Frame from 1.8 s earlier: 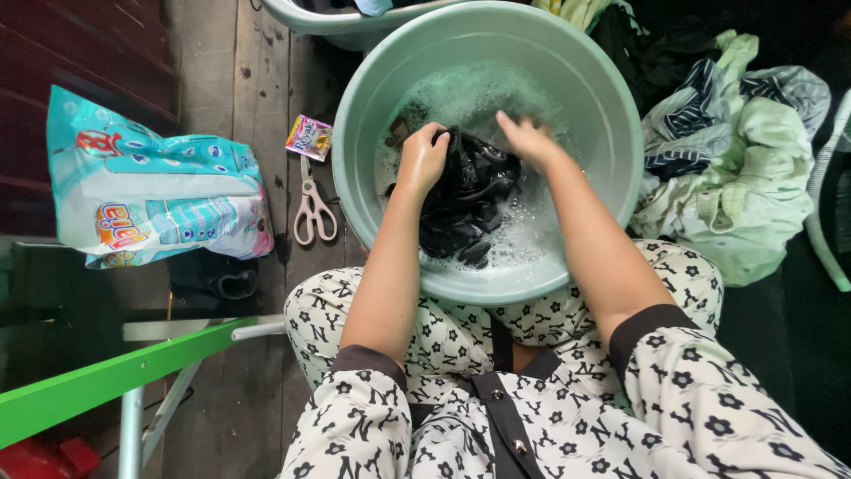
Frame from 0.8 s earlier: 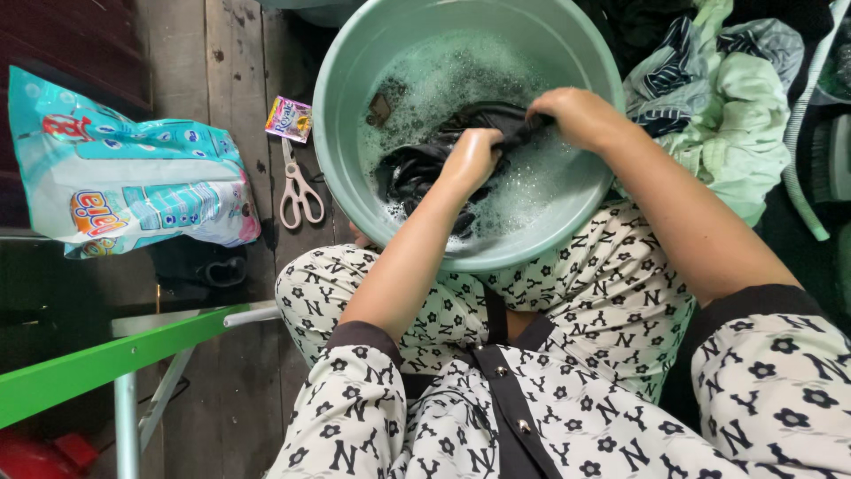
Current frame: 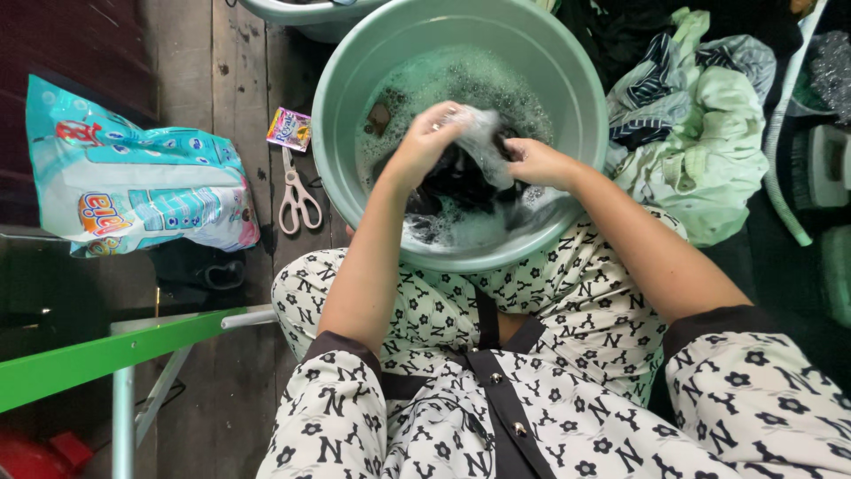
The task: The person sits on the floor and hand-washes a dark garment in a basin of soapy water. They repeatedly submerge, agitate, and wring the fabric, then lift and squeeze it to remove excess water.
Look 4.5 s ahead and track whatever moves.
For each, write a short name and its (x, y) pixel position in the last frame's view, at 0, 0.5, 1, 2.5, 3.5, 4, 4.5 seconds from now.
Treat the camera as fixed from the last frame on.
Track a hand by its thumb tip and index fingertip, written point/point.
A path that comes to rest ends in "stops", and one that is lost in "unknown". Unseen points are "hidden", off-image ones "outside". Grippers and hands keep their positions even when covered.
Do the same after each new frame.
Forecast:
black garment: (463, 170) (461, 161) (468, 176) (452, 156) (449, 151) (489, 117) (465, 166)
left hand: (464, 129)/(473, 122) (426, 108)/(443, 103) (426, 110)/(441, 111) (406, 77)/(426, 74) (427, 74)/(432, 106) (466, 152)/(455, 133) (436, 117)/(461, 116)
right hand: (505, 171)/(496, 155) (486, 74)/(468, 79) (414, 115)/(425, 124) (409, 49)/(408, 50) (462, 117)/(474, 79) (561, 50)/(533, 33) (429, 143)/(438, 144)

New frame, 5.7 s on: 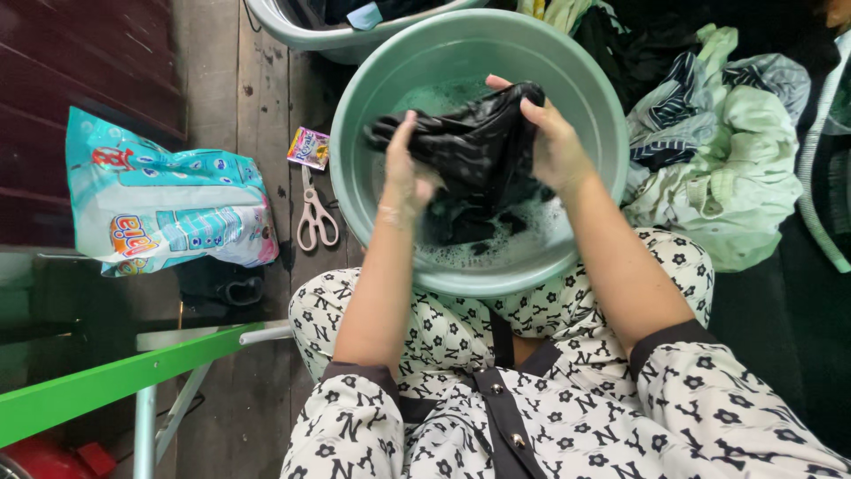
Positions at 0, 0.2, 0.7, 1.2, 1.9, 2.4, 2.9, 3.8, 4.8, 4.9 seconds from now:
black garment: (476, 157) (497, 179) (478, 177) (475, 186) (458, 161) (457, 151) (495, 155) (490, 171) (439, 178) (440, 177)
left hand: (411, 117)/(439, 120) (456, 138)/(485, 139) (437, 149)/(423, 158) (463, 176)/(465, 152) (370, 132)/(370, 93) (377, 99)/(374, 107) (452, 155)/(451, 154) (477, 171)/(455, 157) (380, 133)/(392, 124) (369, 128)/(385, 122)
right hand: (523, 114)/(501, 96) (447, 152)/(469, 156) (503, 152)/(517, 141) (480, 178)/(473, 145) (511, 139)/(496, 131) (526, 117)/(532, 95) (557, 86)/(523, 79) (532, 95)/(541, 101) (400, 118)/(386, 113) (404, 106)/(386, 110)

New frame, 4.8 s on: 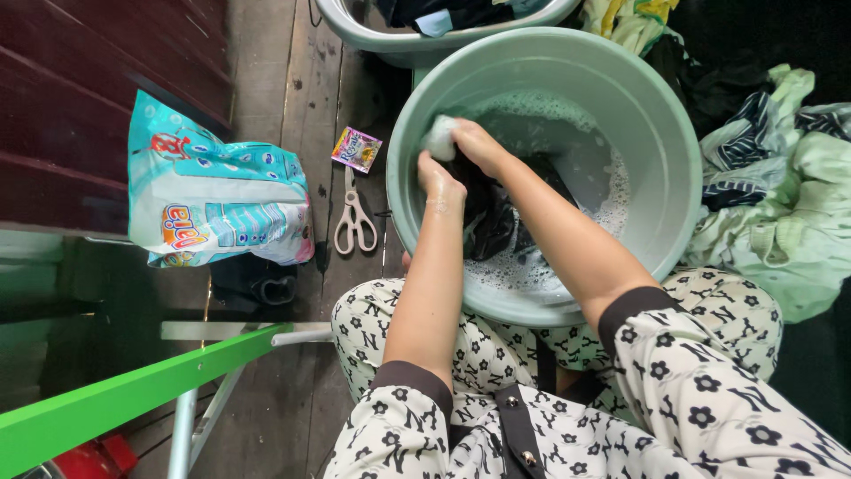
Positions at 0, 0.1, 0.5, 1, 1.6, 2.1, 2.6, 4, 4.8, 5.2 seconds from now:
black garment: (481, 200) (485, 201) (503, 205) (517, 218) (521, 206) (517, 213) (596, 194) (520, 219) (552, 228) (589, 198)
left hand: (425, 148)/(437, 138) (416, 142)/(431, 136) (467, 146)/(482, 145) (495, 152)/(504, 157) (502, 278)/(502, 263) (517, 185)/(513, 162) (550, 207)/(535, 192) (468, 215)/(471, 201) (534, 230)/(527, 209) (529, 185)/(522, 159)
right hand: (449, 134)/(435, 128) (460, 125)/(441, 128) (462, 188)/(474, 189) (484, 224)/(494, 220) (552, 272)/(539, 253) (553, 230)/(541, 219) (733, 137)/(718, 96) (568, 236)/(568, 210) (598, 191)/(586, 195) (784, 136)/(684, 117)

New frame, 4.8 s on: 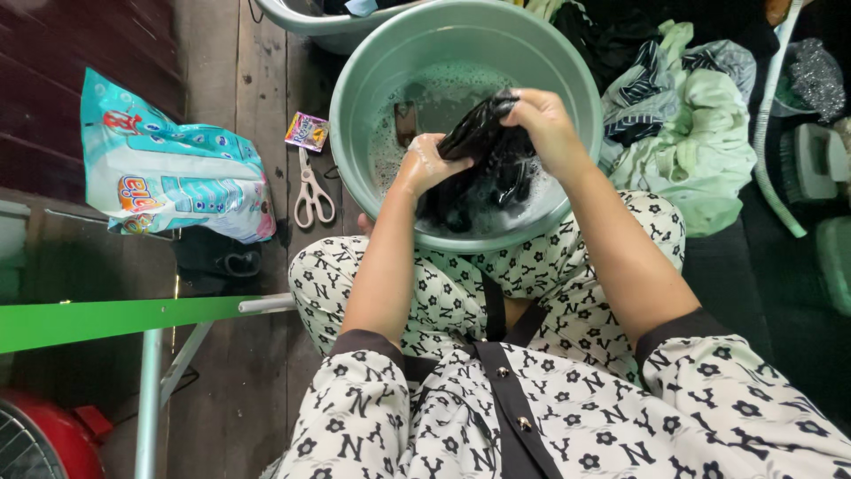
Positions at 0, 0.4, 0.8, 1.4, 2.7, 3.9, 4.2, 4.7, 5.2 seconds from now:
black garment: (481, 160) (504, 118) (491, 156) (478, 161) (465, 157) (454, 155) (457, 162) (455, 164) (458, 147)
left hand: (469, 167)/(462, 150) (454, 120)/(448, 100) (434, 120)/(448, 115) (477, 123)/(458, 124) (413, 106)/(416, 110) (414, 136)/(379, 88) (475, 151)/(458, 115) (450, 121)/(443, 110) (424, 120)/(407, 139)
right hand: (511, 111)/(502, 117) (638, 12)/(562, 16) (434, 109)/(438, 106) (473, 140)/(484, 122) (461, 125)/(480, 105) (468, 122)/(458, 114) (456, 132)/(462, 118) (449, 148)/(452, 151) (477, 107)/(474, 91)

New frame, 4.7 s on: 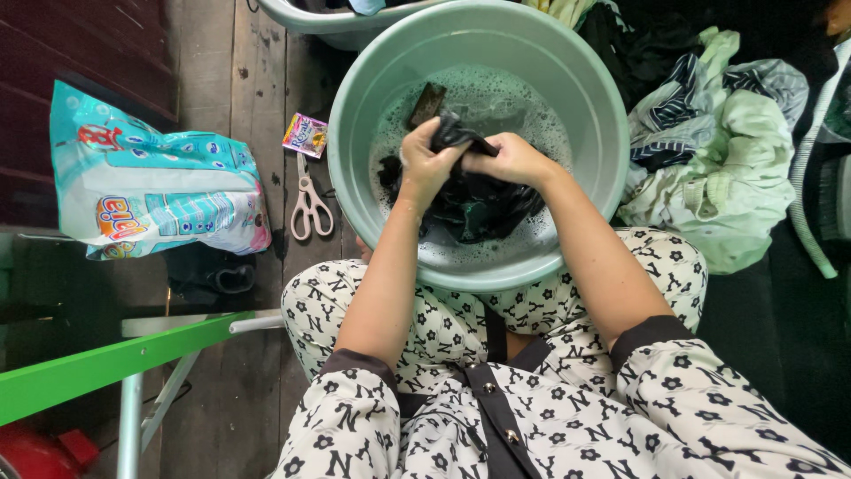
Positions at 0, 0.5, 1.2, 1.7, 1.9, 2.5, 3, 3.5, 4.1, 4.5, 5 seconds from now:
black garment: (468, 184) (471, 166) (455, 170) (460, 178) (460, 184) (470, 187) (475, 189) (468, 189) stops
left hand: (465, 142)/(459, 131) (439, 139)/(420, 156) (425, 140)/(421, 118) (441, 144)/(420, 112) (427, 140)/(416, 107) (446, 133)/(445, 128) (436, 147)/(428, 154) (425, 134)/(424, 147) (433, 139)/(428, 135) stops
right hand: (463, 167)/(465, 169) (493, 127)/(491, 111) (466, 186)/(477, 172) (489, 161)/(499, 129) (476, 173)/(474, 150) (460, 162)/(477, 134) (521, 129)/(540, 114) (480, 140)/(489, 145) (479, 150)/(512, 141) (493, 131)/(526, 131) (480, 140)/(517, 133)

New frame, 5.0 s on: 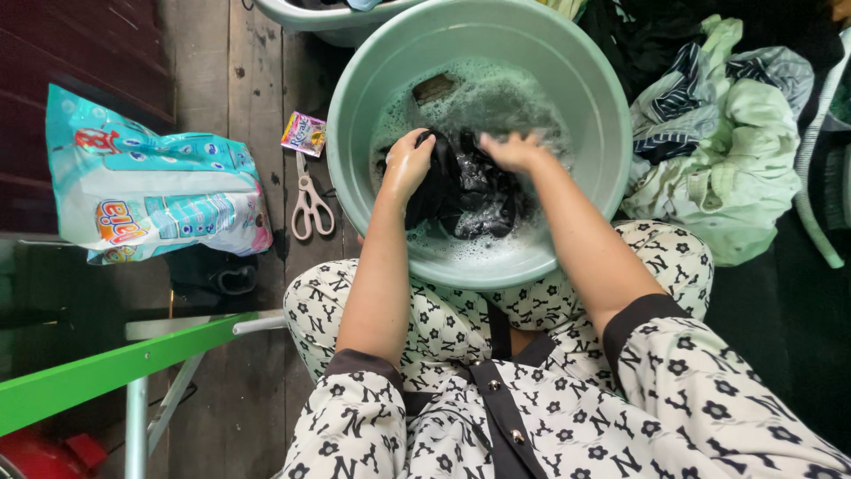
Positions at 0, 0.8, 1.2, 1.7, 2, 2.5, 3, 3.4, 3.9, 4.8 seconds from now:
black garment: (461, 184) (462, 182) (462, 184) (461, 184) (463, 182) (459, 181) (456, 179) (462, 176) (460, 160) (473, 155)
left hand: (432, 138)/(427, 133) (434, 138)/(430, 133) (435, 137)/(432, 133) (434, 136)/(433, 132) (435, 135)/(433, 131) (431, 132)/(430, 130) (429, 131)/(429, 129) (439, 116)/(439, 106) (448, 122)/(430, 109) (425, 91)/(426, 93)
right hand: (479, 134)/(518, 127) (472, 133)/(482, 140) (484, 125)/(512, 120) (484, 144)/(521, 131) (472, 141)/(498, 138) (481, 123)/(491, 132) (484, 122)/(486, 142) (459, 162)/(448, 128) (514, 107)/(507, 110) (516, 53)/(507, 44)

